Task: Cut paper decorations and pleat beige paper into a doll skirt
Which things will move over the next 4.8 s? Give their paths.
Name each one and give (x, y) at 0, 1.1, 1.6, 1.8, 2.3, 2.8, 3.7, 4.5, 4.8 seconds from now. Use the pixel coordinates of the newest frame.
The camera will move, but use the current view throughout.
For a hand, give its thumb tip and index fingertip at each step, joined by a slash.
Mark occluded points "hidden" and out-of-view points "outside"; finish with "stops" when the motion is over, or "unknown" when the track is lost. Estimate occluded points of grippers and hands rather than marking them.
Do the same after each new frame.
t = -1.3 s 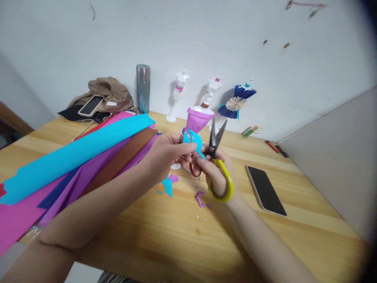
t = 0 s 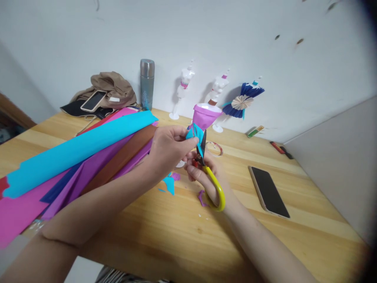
left hand: (195, 142)/(195, 149) (200, 141)/(193, 118) (199, 141)/(195, 117) (198, 141)/(196, 118) (200, 141)/(199, 119) (200, 143)/(198, 118) (200, 143)/(201, 114) (201, 141)/(200, 112) (203, 141)/(199, 111)

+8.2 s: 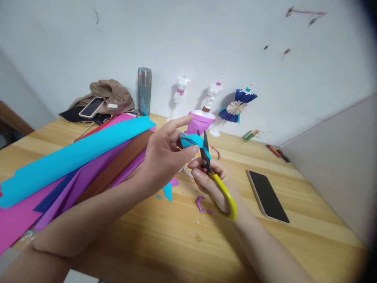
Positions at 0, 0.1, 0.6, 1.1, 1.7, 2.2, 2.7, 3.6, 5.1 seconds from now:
scissors with yellow and red handles: (210, 172) (210, 172) (210, 173) (208, 172) (208, 172) (212, 167) (222, 166) (234, 162) (200, 172)
small turquoise paper cutout: (193, 141) (193, 142) (191, 141) (190, 140) (189, 141) (190, 143) (194, 163) (204, 159) (186, 139)
left hand: (198, 149)/(195, 119) (198, 150)/(195, 121) (200, 148)/(195, 122) (197, 145)/(194, 119) (195, 147)/(195, 116) (194, 149)/(195, 118) (195, 172)/(206, 140) (206, 171)/(204, 174) (183, 151)/(183, 155)
right hand: (187, 170)/(191, 170) (187, 169)/(190, 170) (186, 170)/(190, 170) (184, 174)/(190, 170) (188, 173)/(188, 169) (194, 168)/(195, 165) (200, 168)/(201, 155) (207, 162)/(211, 150) (194, 174)/(181, 173)

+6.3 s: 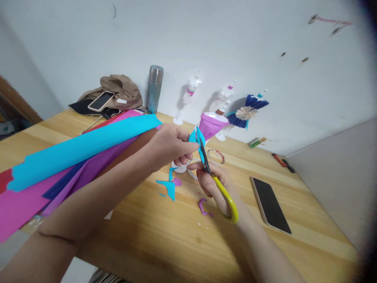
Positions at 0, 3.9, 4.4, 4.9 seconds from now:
left hand: (191, 150)/(191, 155) (204, 149)/(206, 158) (205, 147)/(205, 157) (207, 150)/(206, 160)

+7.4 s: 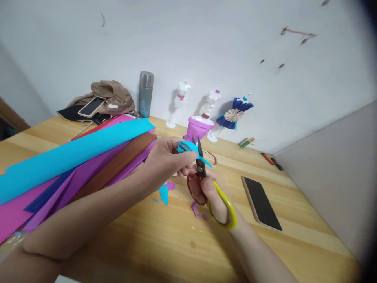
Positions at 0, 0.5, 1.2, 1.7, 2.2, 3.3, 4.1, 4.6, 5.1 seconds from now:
scissors with yellow and red handles: (204, 176) (203, 176) (203, 177) (203, 178) (203, 178) (213, 169) (224, 165) (221, 167) (202, 182)
small turquoise paper cutout: (189, 148) (188, 147) (188, 147) (188, 148) (188, 148) (189, 172) (194, 165) (194, 166) (144, 92)
left hand: (195, 158)/(190, 164) (192, 152)/(188, 163) (194, 155)/(189, 165) (196, 156)/(189, 164) (197, 158)/(188, 166) (194, 183)/(188, 187) (192, 177)/(189, 182) (194, 178)/(191, 181) (156, 107)/(149, 117)

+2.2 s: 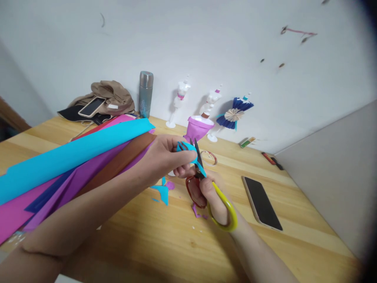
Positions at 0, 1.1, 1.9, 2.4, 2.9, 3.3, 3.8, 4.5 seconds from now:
scissors with yellow and red handles: (203, 178) (213, 169) (224, 165) (221, 167) (202, 182) (152, 226) (155, 229) (155, 229)
small turquoise paper cutout: (188, 148) (189, 172) (194, 165) (194, 165) (144, 92) (194, 159) (182, 178) (175, 177)
left hand: (197, 158)/(188, 165) (194, 183)/(188, 187) (192, 177)/(189, 182) (194, 178)/(191, 181) (156, 107)/(149, 117) (195, 170)/(189, 175) (186, 189)/(179, 191) (179, 184)/(171, 190)
right hand: (201, 179)/(177, 181) (196, 173)/(196, 157) (207, 163)/(204, 154) (198, 167)/(200, 154) (181, 192)/(181, 186) (160, 239)/(150, 232) (183, 252)/(204, 243) (173, 178)/(183, 181)

